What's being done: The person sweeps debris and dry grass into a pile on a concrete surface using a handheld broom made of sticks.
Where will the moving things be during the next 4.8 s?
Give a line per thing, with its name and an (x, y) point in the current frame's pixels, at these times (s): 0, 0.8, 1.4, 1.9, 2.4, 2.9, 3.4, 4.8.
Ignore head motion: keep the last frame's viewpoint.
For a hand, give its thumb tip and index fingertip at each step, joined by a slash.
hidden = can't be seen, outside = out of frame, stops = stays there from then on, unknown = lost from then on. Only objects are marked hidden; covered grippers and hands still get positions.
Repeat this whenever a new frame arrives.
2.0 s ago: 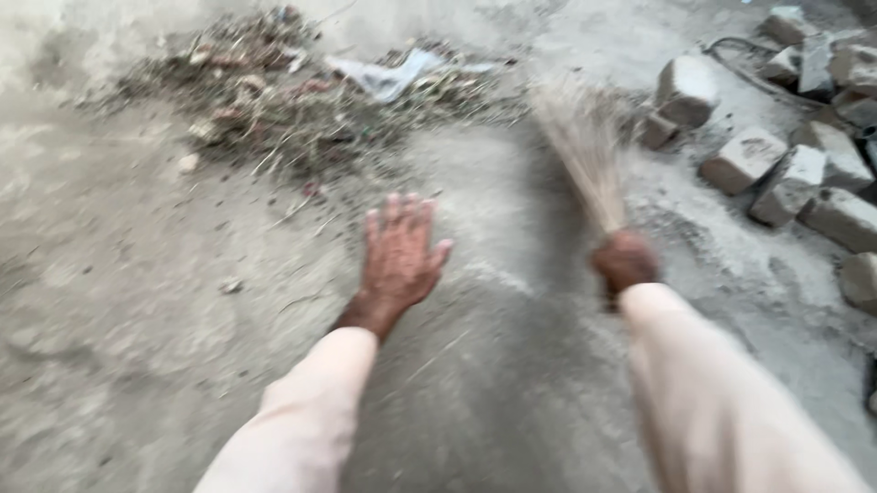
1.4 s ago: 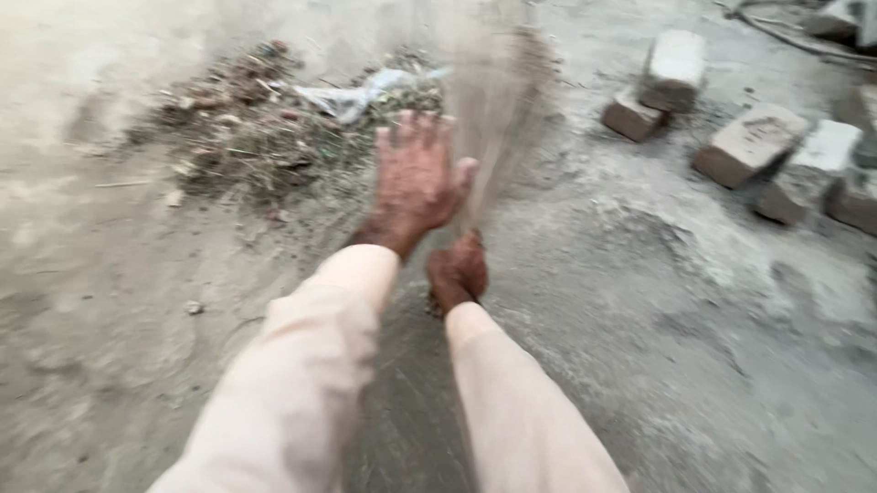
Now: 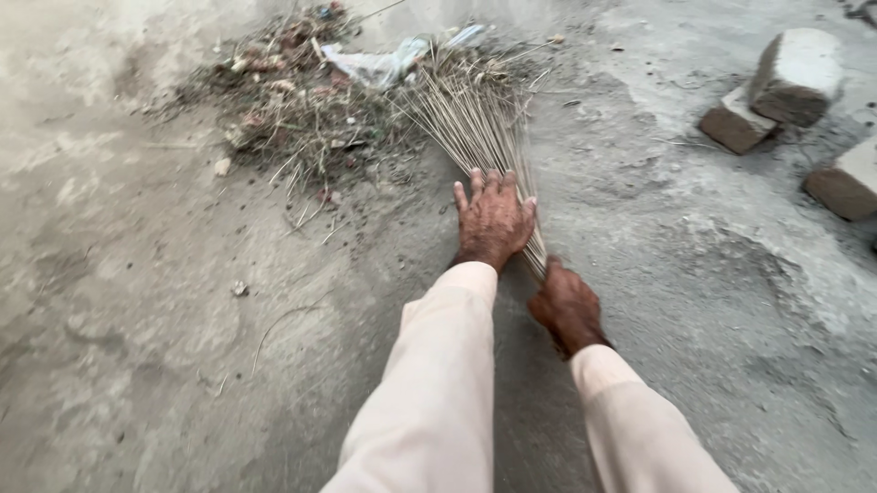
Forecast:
stick broom: (482, 153) (581, 150) (690, 120) (512, 97) (451, 107) (506, 146) (385, 119) (431, 119)
pile of dry grass and debris: (329, 103) (304, 71) (304, 71) (304, 71) (316, 83) (304, 90) (265, 93) (289, 90)
clear plastic bag scrap: (381, 63) (350, 28) (350, 28) (350, 28) (367, 49) (358, 53) (294, 54) (328, 47)
left hand: (532, 200)/(507, 169) (535, 183)/(508, 157) (562, 205)/(553, 166) (446, 169)/(427, 139) (431, 157)/(410, 124) (423, 151)/(396, 117) (365, 178)/(335, 142) (394, 178)/(367, 148)
right hand: (544, 296)/(550, 269) (617, 258)/(628, 241) (681, 207)/(702, 193) (519, 176)/(525, 164) (429, 172)/(446, 178) (474, 240)/(507, 227) (406, 211)/(409, 192) (453, 207)/(461, 188)

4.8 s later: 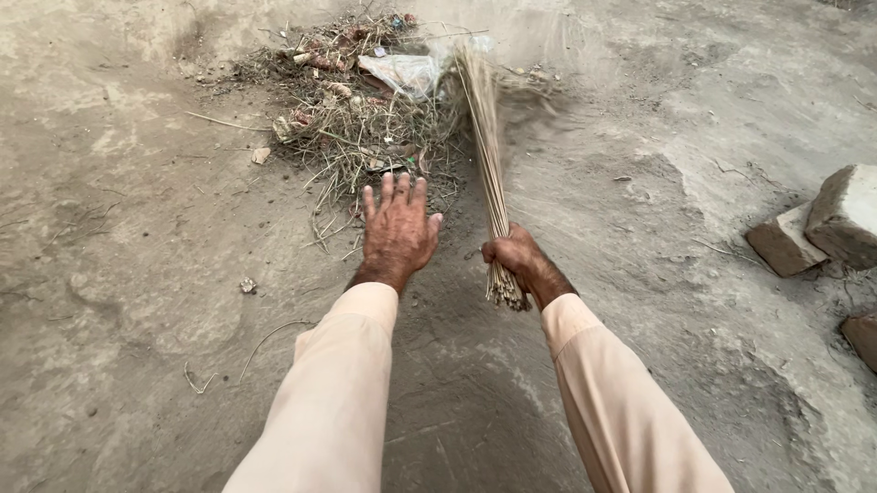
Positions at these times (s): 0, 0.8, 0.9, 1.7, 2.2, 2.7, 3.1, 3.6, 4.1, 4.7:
stick broom: (489, 162) (584, 174) (586, 171) (523, 165) (586, 183) (533, 161) (593, 165) (568, 154) (497, 119) (622, 180)
clear plastic bag scrap: (408, 73) (402, 67) (402, 67) (402, 67) (402, 67) (402, 67) (402, 67) (402, 67) (379, 58) (386, 68)
left hand: (438, 215)/(419, 177) (450, 222)/(432, 186) (446, 223)/(428, 186) (448, 225)/(429, 190) (454, 226)/(435, 190) (442, 233)/(424, 194) (457, 228)/(440, 189) (429, 236)/(411, 195) (415, 243)/(397, 207) (438, 243)/(422, 203)
right hand: (488, 256)/(500, 236) (574, 269)/(591, 246) (565, 264)/(589, 242) (524, 266)/(541, 243) (563, 263)/(589, 245) (548, 252)/(556, 226) (615, 256)/(626, 228) (580, 225)/(591, 211) (537, 203)/(535, 164) (613, 259)/(638, 235)

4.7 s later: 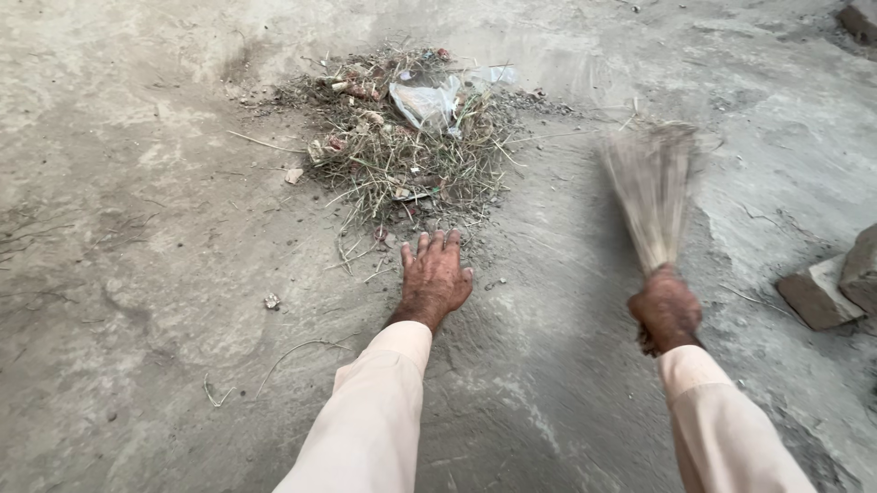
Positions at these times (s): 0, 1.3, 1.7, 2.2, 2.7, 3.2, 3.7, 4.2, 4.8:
stick broom: (654, 219) (655, 200) (519, 158) (531, 201) (484, 244) (489, 249) (414, 317) (405, 188) (419, 200)
left hand: (467, 270)/(453, 230) (488, 268)/(474, 227) (437, 266)/(419, 227) (471, 260)/(441, 237) (440, 291)/(437, 302) (443, 327)/(427, 320) (322, 390)/(310, 365) (346, 249)/(336, 235) (364, 271)/(346, 257)
right hand: (642, 297)/(668, 275) (643, 270)/(661, 255) (538, 231)/(544, 210) (503, 265)/(506, 263) (463, 290)/(422, 300) (456, 288)/(447, 328) (554, 247)/(532, 274) (545, 246)/(563, 226) (537, 240)/(561, 212)

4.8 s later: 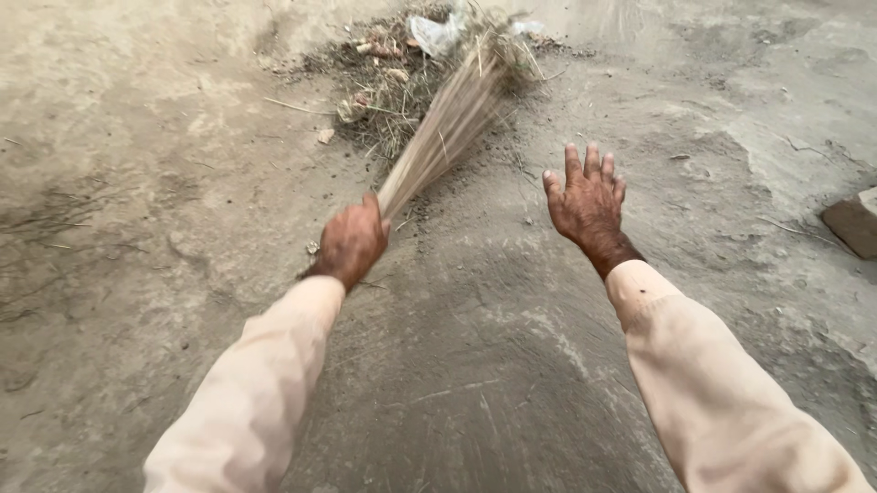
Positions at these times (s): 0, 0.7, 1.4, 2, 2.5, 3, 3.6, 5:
stick broom: (432, 144) (423, 167) (412, 159) (331, 190) (289, 149) (379, 260) (277, 183) (419, 265)
pile of dry grass and debris: (411, 75) (392, 83) (397, 85) (331, 97) (303, 127) (275, 159) (227, 142) (171, 171)
clear plastic bag scrap: (434, 33) (431, 44) (444, 58) hidden hidden hidden hidden (333, 100)
left hand: (384, 215)/(367, 204) (363, 227)/(350, 225) (364, 224)/(336, 209) (255, 242)/(228, 232) (270, 202)/(252, 195) (329, 300)/(318, 291) (264, 249)/(253, 251) (341, 326)/(329, 309)
right hand: (548, 175)/(573, 147) (546, 187)/(569, 146) (467, 162)/(492, 122) (468, 175)/(489, 132) (430, 174)/(457, 127) (385, 202)/(415, 158) (435, 349)/(482, 313) (460, 353)/(516, 315)

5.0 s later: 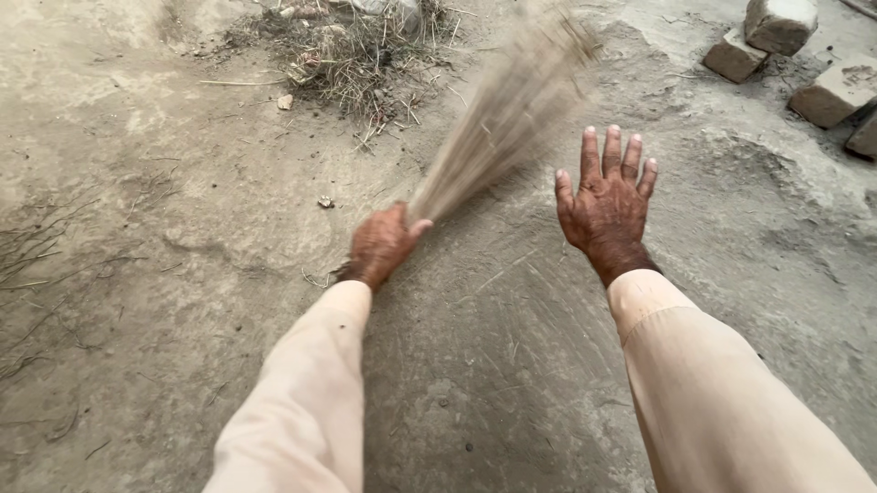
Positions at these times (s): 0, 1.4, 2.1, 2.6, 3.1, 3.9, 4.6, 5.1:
stick broom: (480, 144) (332, 178) (361, 113) (396, 104) (499, 183) (369, 117) (331, 134) (445, 137)
pile of dry grass and debris: (359, 52) (359, 52) (341, 38) stops
left hand: (427, 221)/(402, 219) (270, 258)/(242, 242) (351, 165)/(344, 174) (399, 144)/(396, 155) (453, 236)/(444, 240) (341, 191)/(326, 198) (298, 217)/(272, 223) (410, 209)/(391, 214)
right hand: (562, 173)/(593, 129) (555, 186)/(582, 148) (551, 191)/(575, 159) (557, 192)/(580, 162) (583, 190)/(603, 171) (583, 192)/(607, 165) stops

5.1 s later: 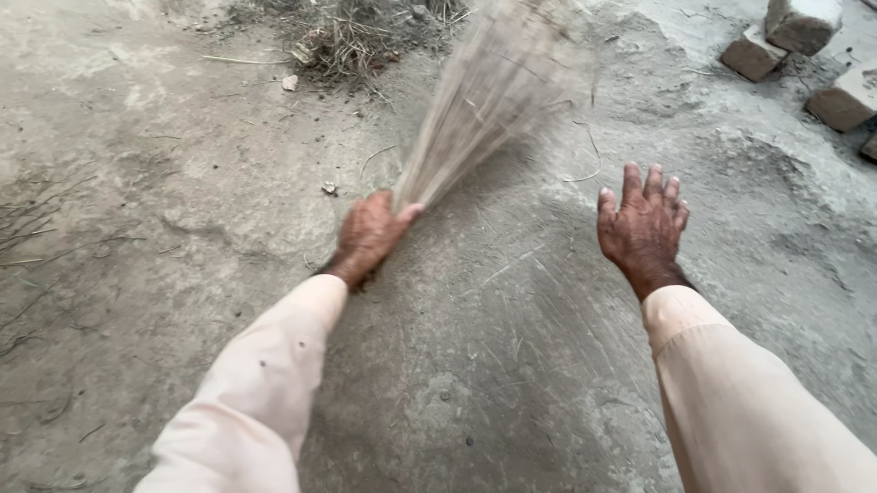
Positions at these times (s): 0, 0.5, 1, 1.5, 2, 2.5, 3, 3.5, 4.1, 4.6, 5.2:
stick broom: (459, 130) (506, 175) (368, 138) (454, 129) (495, 171) (367, 124) (482, 139) (499, 174) (458, 122) (534, 167) (377, 108)
pile of dry grass and debris: (354, 33) (354, 33) (350, 32) (348, 31) (348, 31) (331, 35) (350, 37) (350, 37) (350, 37) (350, 37) (311, 11)
left hand: (419, 204)/(399, 207) (450, 232)/(433, 228) (354, 198)/(333, 215) (421, 191)/(418, 188) (449, 228)/(432, 231) (356, 196)/(339, 205) (442, 205)/(431, 211) (454, 229)/(433, 229) (385, 204)/(374, 198) (452, 236)/(446, 213) (358, 170)/(337, 178)
right hand: (606, 191)/(633, 164) (605, 189)/(645, 160) (602, 195)/(638, 162) (599, 194)/(635, 161) (599, 193)/(634, 160) (598, 193)/(631, 160) (584, 193)/(618, 158) (531, 201)/(553, 161) (399, 192)/(409, 147) (408, 185)/(422, 135) (463, 173)/(483, 133)

